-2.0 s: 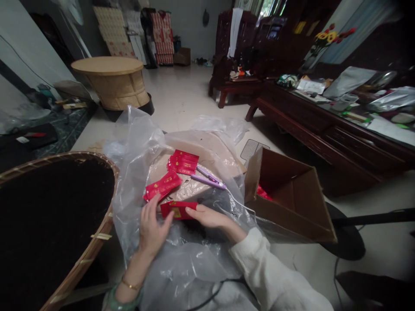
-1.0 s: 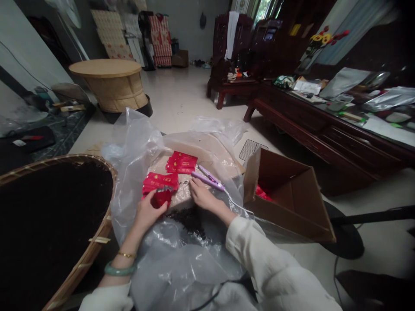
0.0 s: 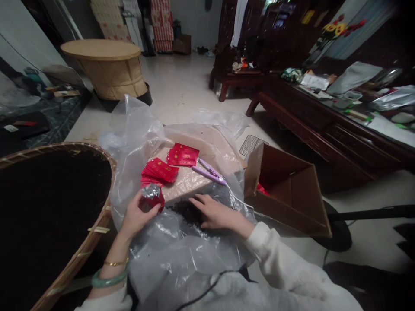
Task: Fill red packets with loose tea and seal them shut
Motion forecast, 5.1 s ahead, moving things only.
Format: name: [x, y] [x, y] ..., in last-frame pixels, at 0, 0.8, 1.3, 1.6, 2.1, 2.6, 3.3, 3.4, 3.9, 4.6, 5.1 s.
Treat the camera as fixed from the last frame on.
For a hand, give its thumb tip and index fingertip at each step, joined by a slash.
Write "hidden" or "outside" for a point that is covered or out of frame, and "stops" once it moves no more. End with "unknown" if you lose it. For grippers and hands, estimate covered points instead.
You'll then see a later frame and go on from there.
red foil tea packet: [152, 197] [156, 201] [158, 201] [165, 199] [178, 200] [174, 201] [174, 201] [176, 201] [157, 194] [158, 196] [160, 197]
loose dark tea leaves: [191, 213] [178, 213] [173, 209] [187, 201] [183, 186] [176, 197] [187, 217] [187, 217] [187, 217] [178, 212] [174, 209]
left hand: [160, 203]/[154, 191] [162, 205]/[158, 189] [163, 206]/[159, 190] [169, 205]/[167, 189] [179, 208]/[170, 182] [179, 207]/[163, 181] [178, 207]/[163, 180] [179, 207]/[162, 180] [162, 202]/[135, 178] [163, 204]/[140, 179] [164, 205]/[142, 179]
right hand: [203, 225]/[188, 201] [182, 221]/[171, 199] [178, 215]/[169, 212] [188, 205]/[184, 200] [185, 189]/[184, 184] [182, 200]/[177, 196] [182, 198]/[173, 197] [184, 197]/[171, 194] [199, 219]/[188, 196] [183, 217]/[167, 210] [183, 218]/[167, 206]

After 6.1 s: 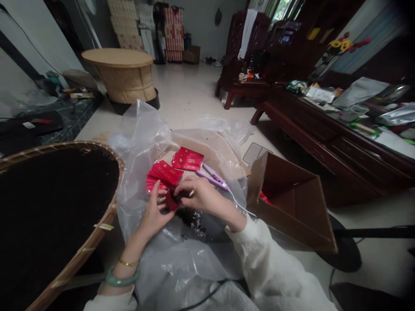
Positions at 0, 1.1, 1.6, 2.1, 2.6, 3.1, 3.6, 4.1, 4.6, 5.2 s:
red foil tea packet: [172, 200] [153, 199] [151, 198] [153, 199] [155, 200] [171, 200] [172, 201] [173, 201] [182, 210] [185, 210]
loose dark tea leaves: [182, 194] [176, 211] [176, 211] [176, 211] [170, 209] [188, 191] [196, 226] stops
left hand: [175, 207]/[159, 180] [161, 206]/[152, 186] [160, 205]/[150, 185] unknown
right hand: [182, 200]/[173, 196] [180, 206]/[173, 193] [166, 208]/[159, 199] [184, 220]/[172, 203] [171, 216]/[168, 218] [186, 196]/[180, 194] [177, 206]/[174, 187] [178, 201]/[169, 191] [178, 196]/[178, 194] [182, 194]/[184, 200]

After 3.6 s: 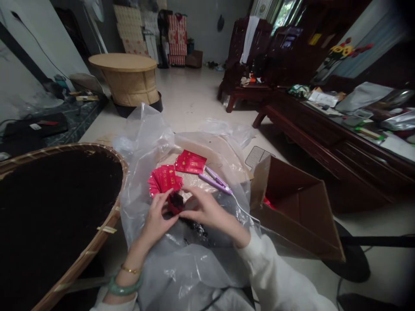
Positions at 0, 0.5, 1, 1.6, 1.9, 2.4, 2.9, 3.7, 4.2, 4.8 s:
red foil tea packet: [175, 204] [176, 205] [185, 213] [188, 214] [183, 220] [179, 220] [184, 218] [184, 216] [155, 217] [158, 215]
loose dark tea leaves: [196, 228] [196, 228] [196, 228] [196, 228] [196, 228] [196, 228] [196, 228] [196, 228] [196, 228] [184, 214]
left hand: [178, 211]/[174, 189] [178, 212]/[175, 190] [180, 218]/[181, 200] [188, 223]/[188, 210] [180, 225]/[184, 216] [179, 221]/[185, 215] [186, 226]/[187, 211] [192, 226]/[191, 214] [167, 221]/[164, 211] [168, 220]/[167, 210]
right hand: [180, 209]/[178, 190] [181, 205]/[173, 194] [181, 200]/[181, 197] [186, 198]/[187, 204] [194, 223]/[196, 221] [188, 232]/[185, 220] [195, 217]/[195, 219] [188, 218]/[183, 220] [202, 226]/[196, 212] [188, 219]/[181, 216]

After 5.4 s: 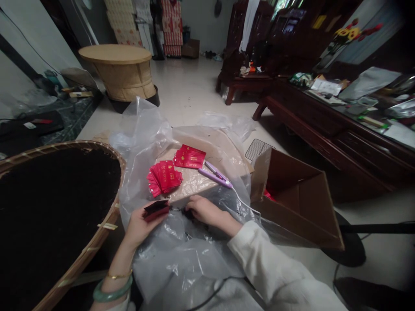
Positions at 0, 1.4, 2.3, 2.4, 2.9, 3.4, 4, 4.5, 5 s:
red foil tea packet: [156, 210] [165, 210] [167, 210] [167, 211] [171, 209] [176, 201] [181, 205] [186, 214] [185, 207]
purple heat sealer: [216, 175] [216, 175] [216, 175] [216, 175] [216, 175] [216, 175] [216, 175] [216, 175] [208, 172]
loose dark tea leaves: [187, 213] [189, 213] [191, 215] [190, 215] [202, 204] [200, 220] stops
left hand: [167, 213]/[166, 204] [174, 215]/[173, 205] [176, 216]/[174, 206] [176, 216]/[174, 206] [179, 214]/[177, 203] [184, 205]/[183, 198] [185, 204]/[183, 195] [197, 204]/[191, 196] [197, 204]/[190, 197]
right hand: [193, 211]/[185, 212] [196, 212]/[189, 210] [201, 226]/[193, 216] [200, 226]/[195, 222] [201, 209]/[196, 208] [178, 201]/[169, 197] [187, 199]/[188, 202] [186, 194]/[191, 199] [209, 179]/[210, 170]

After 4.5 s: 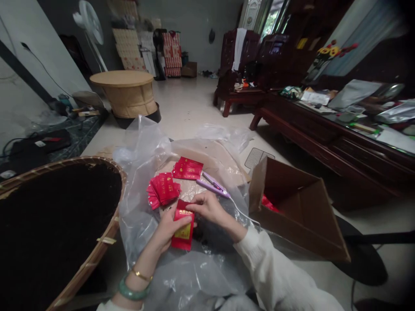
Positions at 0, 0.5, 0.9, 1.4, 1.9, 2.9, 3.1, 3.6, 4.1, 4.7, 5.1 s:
red foil tea packet: [184, 225] [182, 219] [185, 225] [183, 229] [184, 228] [183, 223] [179, 219] [182, 223] [182, 217] [182, 217] [184, 224]
purple heat sealer: [213, 185] [206, 183] [190, 204] [188, 207] [188, 206] [190, 200] [202, 184] [209, 189] [209, 189] [195, 192] [193, 201]
left hand: [194, 215]/[189, 207] [193, 215]/[188, 208] [195, 219]/[189, 210] [185, 203]/[183, 202] [186, 203]/[183, 202] [190, 208]/[183, 196] [184, 204]/[180, 200] [181, 204]/[180, 207] [187, 214]/[182, 204] [189, 216]/[183, 205] [192, 220]/[187, 208]
right hand: [184, 206]/[189, 211] [207, 190]/[208, 181] [191, 211]/[186, 202] [188, 211]/[185, 207] [188, 210]/[185, 208] [190, 204]/[186, 200] [199, 192]/[197, 183] [180, 205]/[182, 209] [192, 197]/[189, 200] [190, 197]/[188, 191] [184, 204]/[184, 203]

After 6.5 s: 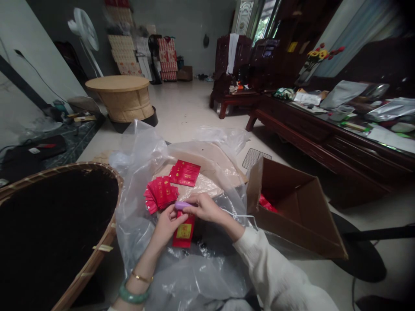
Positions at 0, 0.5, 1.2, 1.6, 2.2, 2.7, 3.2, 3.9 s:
red foil tea packet: [184, 230] [181, 229] [181, 234] [271, 196] hidden hidden hidden hidden
purple heat sealer: [187, 206] [197, 189] [207, 198] stops
loose dark tea leaves: [200, 235] [200, 235] [200, 235] [200, 235] [200, 235] [200, 235] [204, 247] hidden
left hand: [189, 215]/[184, 207] [184, 211]/[179, 206] [180, 211]/[183, 213] [166, 215]/[168, 209] [167, 227]/[176, 217] [168, 230]/[178, 217] [187, 258]/[192, 234] [196, 240]/[211, 234]
right hand: [181, 210]/[177, 207] [190, 196]/[190, 185] [184, 213]/[183, 217] [291, 196]/[298, 193] [196, 220]/[187, 214] [201, 236]/[192, 222] [198, 220]/[192, 218] [188, 210]/[183, 215]

